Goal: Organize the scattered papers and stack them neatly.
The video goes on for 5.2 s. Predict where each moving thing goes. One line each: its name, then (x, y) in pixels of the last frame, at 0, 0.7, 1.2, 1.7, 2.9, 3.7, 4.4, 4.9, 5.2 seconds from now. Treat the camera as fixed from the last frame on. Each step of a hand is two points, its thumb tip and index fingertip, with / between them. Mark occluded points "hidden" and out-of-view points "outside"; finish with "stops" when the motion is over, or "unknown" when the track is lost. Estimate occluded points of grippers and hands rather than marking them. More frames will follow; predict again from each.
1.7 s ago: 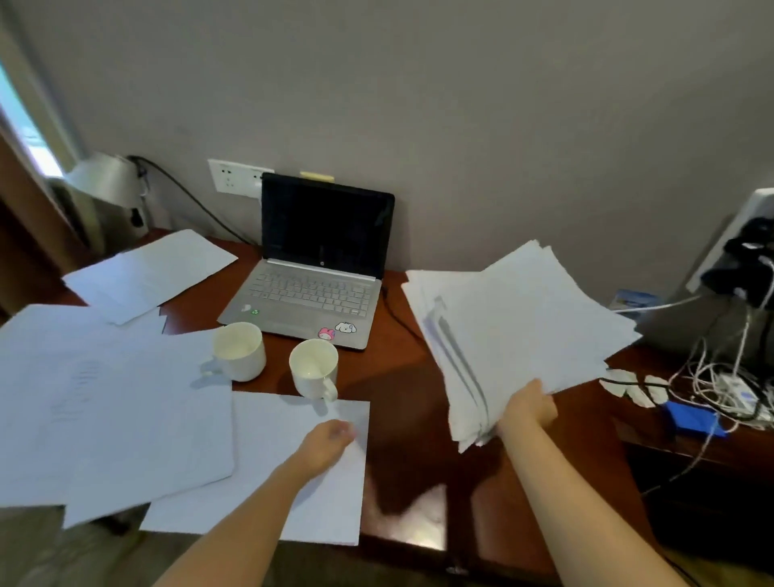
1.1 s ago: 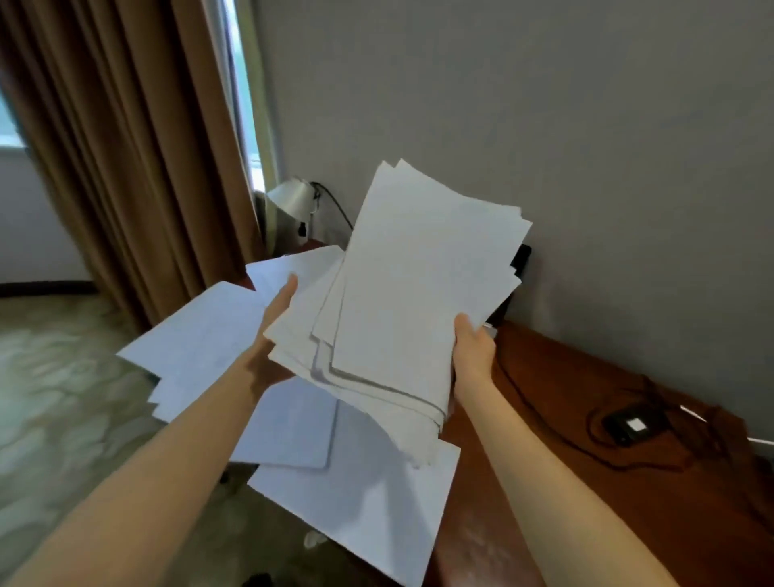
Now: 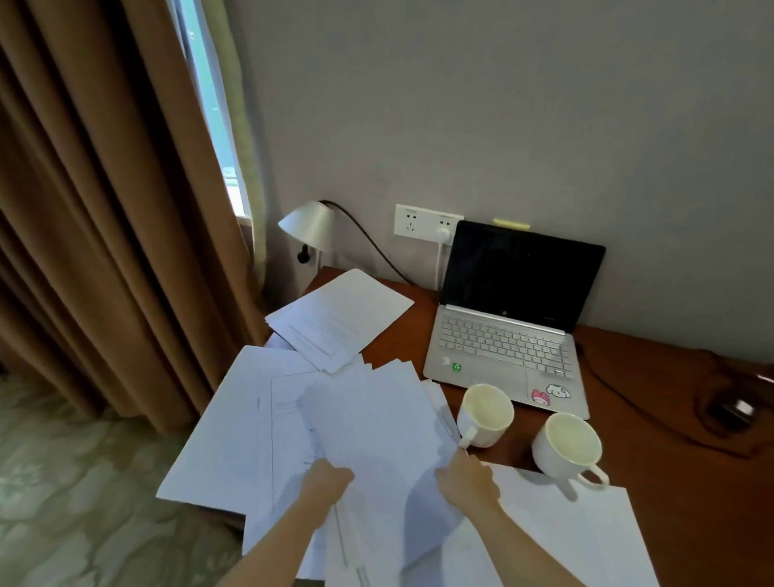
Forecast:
stack of white papers: (381, 454) (355, 436) (319, 451) (322, 448) (285, 453) (285, 370) (328, 383) (334, 386) (335, 387)
left hand: (348, 475)/(342, 478) (310, 432)/(310, 425) (274, 451)/(241, 449) (287, 459)/(273, 457) (247, 449)/(232, 457) (221, 409)/(226, 388) (278, 359)/(268, 328) (297, 375)/(290, 343) (285, 378)/(279, 351)
right hand: (444, 465)/(456, 453) (410, 447)/(408, 442) (376, 440)/(403, 420) (367, 444)/(374, 437) (337, 438)/(336, 430) (336, 387)/(339, 385) (389, 362)/(400, 342) (375, 371)/(385, 347) (408, 368)/(414, 353)

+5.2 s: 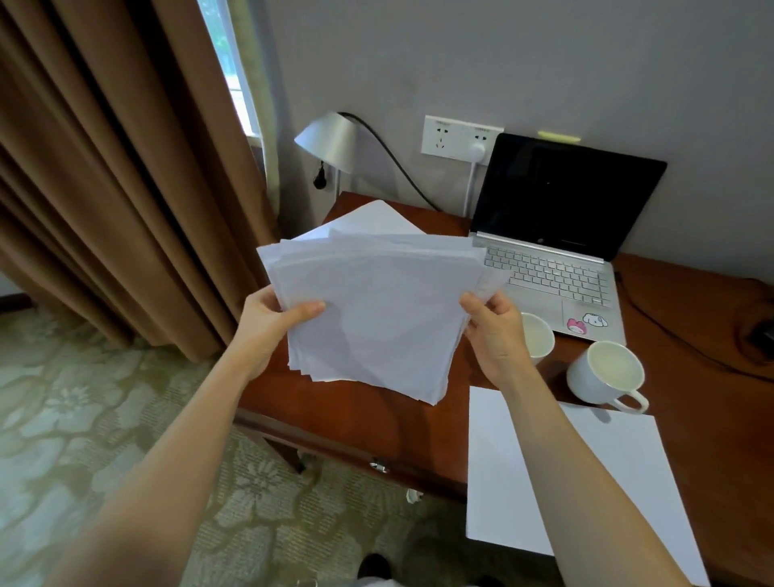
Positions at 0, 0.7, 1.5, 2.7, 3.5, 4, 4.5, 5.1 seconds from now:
stack of white papers: (377, 315) (381, 314) (377, 317) (295, 365) (307, 324) (307, 311) (312, 329) (277, 326)
blank white paper sheet: (574, 481) (574, 481) (574, 481) (393, 412) (287, 296) hidden hidden hidden
printed paper sheet: (366, 221) (366, 221) (366, 221) (366, 221) (366, 221) (356, 195) (347, 204) (352, 231)
left hand: (328, 305)/(317, 278) (340, 306)/(325, 273) (343, 308)/(328, 277) (260, 352)/(257, 348) (260, 303)/(259, 289) (264, 298)/(260, 296) (264, 297)/(263, 295) (245, 285)/(246, 277)
right hand: (454, 295)/(458, 280) (478, 279)/(471, 271) (486, 262)/(433, 273) (408, 331)/(411, 329) (383, 278)/(384, 276) (356, 288)/(363, 262) (356, 288)/(364, 262) (339, 315)/(377, 282)

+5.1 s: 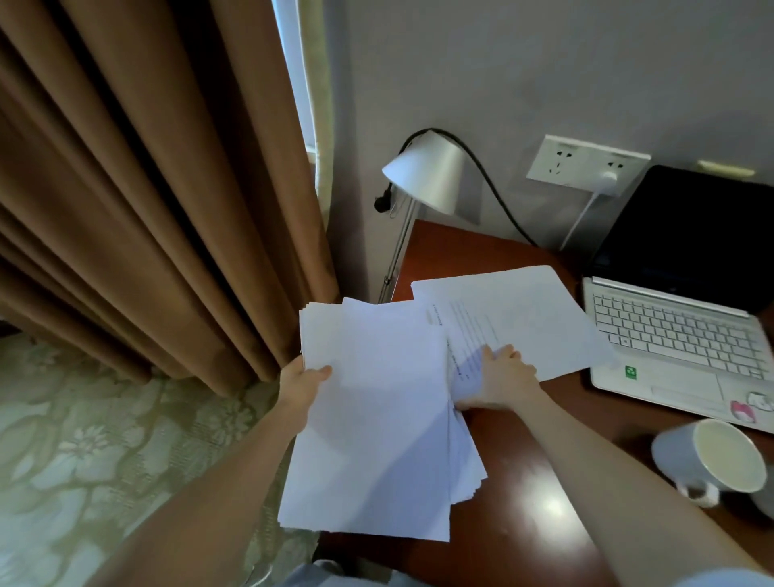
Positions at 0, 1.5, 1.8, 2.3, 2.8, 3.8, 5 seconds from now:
stack of white papers: (377, 421) (406, 422) (427, 398) (499, 299) (497, 311) (536, 349) (542, 352)
printed paper sheet: (508, 327) (405, 413) (429, 391) (504, 300) (502, 313) (547, 355) (556, 359)
left hand: (330, 367)/(328, 354) (367, 338)/(368, 350) (398, 337)/(401, 322) (460, 241)/(449, 215) (459, 286)/(451, 261) (518, 263)/(474, 220) (544, 241)/(485, 210)
right hand: (453, 405)/(487, 351) (459, 385)/(469, 376) (472, 354)/(497, 349) (563, 307)/(567, 280) (528, 320)/(550, 289) (604, 333)/(669, 313) (671, 313)/(650, 338)

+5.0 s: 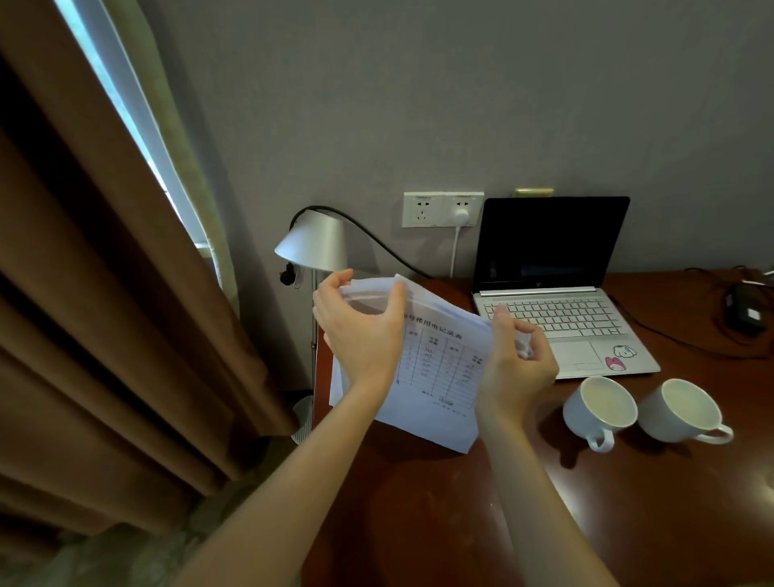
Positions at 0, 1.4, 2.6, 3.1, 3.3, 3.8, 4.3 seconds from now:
stack of white papers: (429, 367) (429, 376) (435, 363) (447, 357) (439, 342) (445, 389) (400, 455)
printed paper sheet: (429, 369) (428, 379) (433, 363) (446, 358) hidden hidden hidden
left hand: (403, 281)/(354, 268) (397, 272)/(366, 270) (393, 307)/(375, 303) (443, 375)/(381, 344) (502, 366)/(465, 346) (397, 325)/(395, 317) (349, 431)/(344, 418)
right hand: (502, 308)/(496, 331) (492, 312)/(486, 335) (461, 369)/(465, 365) (467, 388)/(461, 388) unknown

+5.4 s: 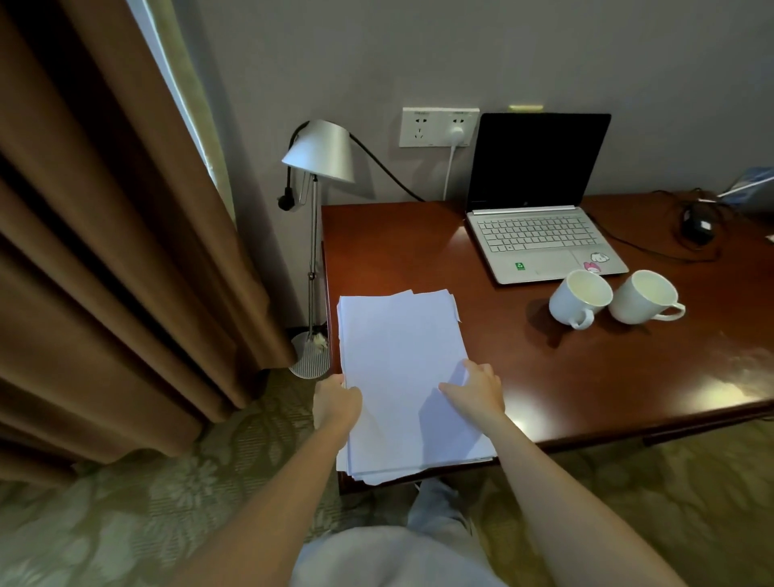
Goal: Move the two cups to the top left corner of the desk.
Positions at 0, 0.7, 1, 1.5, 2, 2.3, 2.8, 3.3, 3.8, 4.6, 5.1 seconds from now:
white mug: (580, 299) (580, 299) (580, 299) (582, 293) (570, 294) (517, 258) (406, 233) (375, 229) (366, 225) stops
white mug: (645, 298) (645, 298) (645, 298) (631, 297) (620, 298) (570, 273) (455, 230) (418, 222) (409, 224) (404, 218) (404, 218)
left hand: (348, 388)/(348, 376) (431, 333)/(432, 327) (566, 289)/(565, 304) (586, 299)/(580, 317) (566, 301)/(565, 312) (509, 270)/(522, 278) (400, 241)/(409, 250) (367, 235)/(374, 243) (359, 229)/(369, 244) (359, 222)/(352, 242) (357, 223)/(356, 243)
right hand: (442, 382)/(460, 367) (497, 312)/(491, 310) (638, 256)/(627, 255) (663, 291)/(661, 291) (646, 302)/(637, 287) (599, 275)/(583, 264) (475, 225)/(467, 216) (436, 215)/(433, 208) (424, 219)/(425, 210) (413, 212)/(412, 214) (413, 212)/(412, 215)

